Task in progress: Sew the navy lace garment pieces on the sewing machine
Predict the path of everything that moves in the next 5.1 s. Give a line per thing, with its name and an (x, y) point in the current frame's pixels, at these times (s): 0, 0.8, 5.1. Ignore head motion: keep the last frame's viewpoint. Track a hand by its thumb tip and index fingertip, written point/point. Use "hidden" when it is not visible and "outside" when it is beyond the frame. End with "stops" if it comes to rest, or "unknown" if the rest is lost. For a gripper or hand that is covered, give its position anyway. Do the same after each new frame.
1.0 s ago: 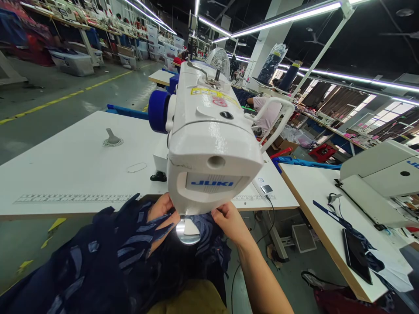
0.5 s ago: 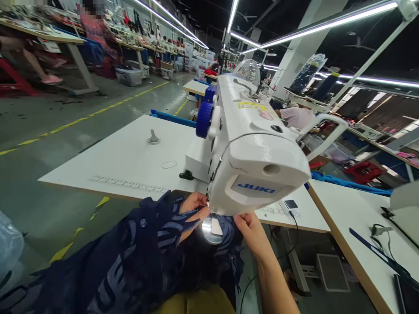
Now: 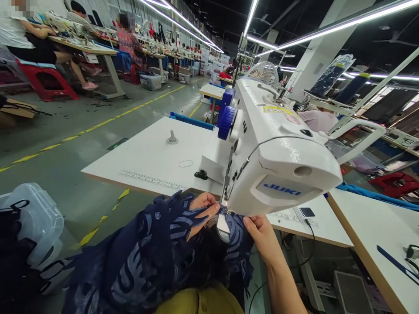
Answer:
navy lace garment: (160, 253) (148, 261) (185, 236)
left hand: (221, 204)/(214, 207) (218, 213)/(213, 214) (231, 211)/(229, 206)
right hand: (246, 217)/(242, 209) (247, 222)/(246, 219) (253, 220)/(244, 205)

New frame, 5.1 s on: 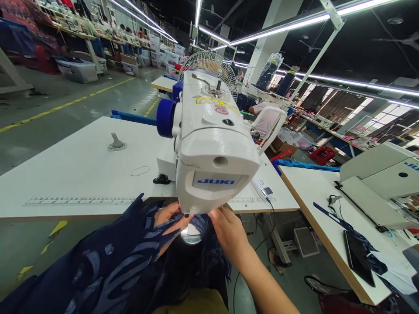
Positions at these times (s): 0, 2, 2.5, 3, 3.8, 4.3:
navy lace garment: (134, 262) (134, 258) (134, 260) (123, 273) (95, 299) (95, 304)
left hand: (193, 214)/(192, 209) (198, 216)/(178, 228) unknown
right hand: (214, 217)/(203, 205) (212, 214)/(212, 209) (212, 214)/(212, 210) (211, 215)/(210, 211) stops

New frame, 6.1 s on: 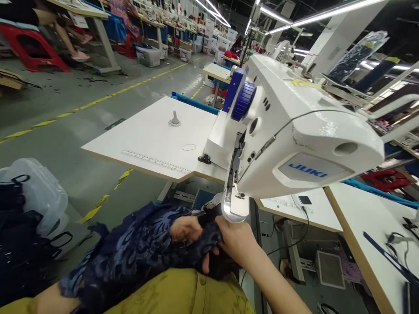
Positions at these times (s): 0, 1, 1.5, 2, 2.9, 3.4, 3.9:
navy lace garment: (151, 249) (150, 240) (151, 242) (152, 245) (191, 206) stops
left hand: (206, 238)/(213, 257) (208, 230)/(200, 248) unknown
right hand: (220, 237)/(215, 228) (235, 241)/(228, 232) unknown

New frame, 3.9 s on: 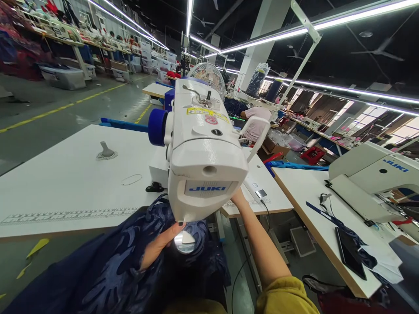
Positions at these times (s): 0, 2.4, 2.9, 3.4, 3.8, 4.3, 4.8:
navy lace garment: (128, 266) (134, 268) (128, 270) (127, 271) (126, 272) (126, 270) (112, 286)
right hand: (220, 183)/(216, 184) (192, 220)/(196, 201) (206, 221)/(204, 216) (207, 221)/(206, 215) (207, 221)/(207, 217) (207, 221)/(207, 216) (205, 221)/(204, 220)

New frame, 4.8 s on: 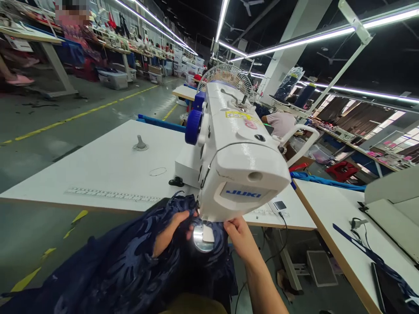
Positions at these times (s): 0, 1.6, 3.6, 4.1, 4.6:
navy lace garment: (141, 263) (129, 276) (155, 251) stops
left hand: (189, 212)/(188, 229) (182, 221)/(181, 237) (204, 219)/(186, 236) (196, 225)/(199, 222) unknown
right hand: (223, 222)/(222, 220) (238, 268)/(234, 265) (236, 186)/(232, 188) unknown

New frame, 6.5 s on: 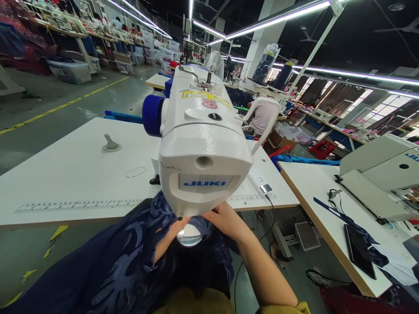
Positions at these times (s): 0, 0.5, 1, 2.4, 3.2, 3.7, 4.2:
navy lace garment: (134, 262) (130, 262) (128, 262) (100, 292) (117, 286) (93, 302) (89, 309)
right hand: (199, 213)/(201, 209) (210, 216)/(208, 210) (210, 216)/(207, 209) (205, 216)/(203, 212) (207, 224)/(207, 221) (230, 260)/(224, 259) (174, 279)/(168, 268)

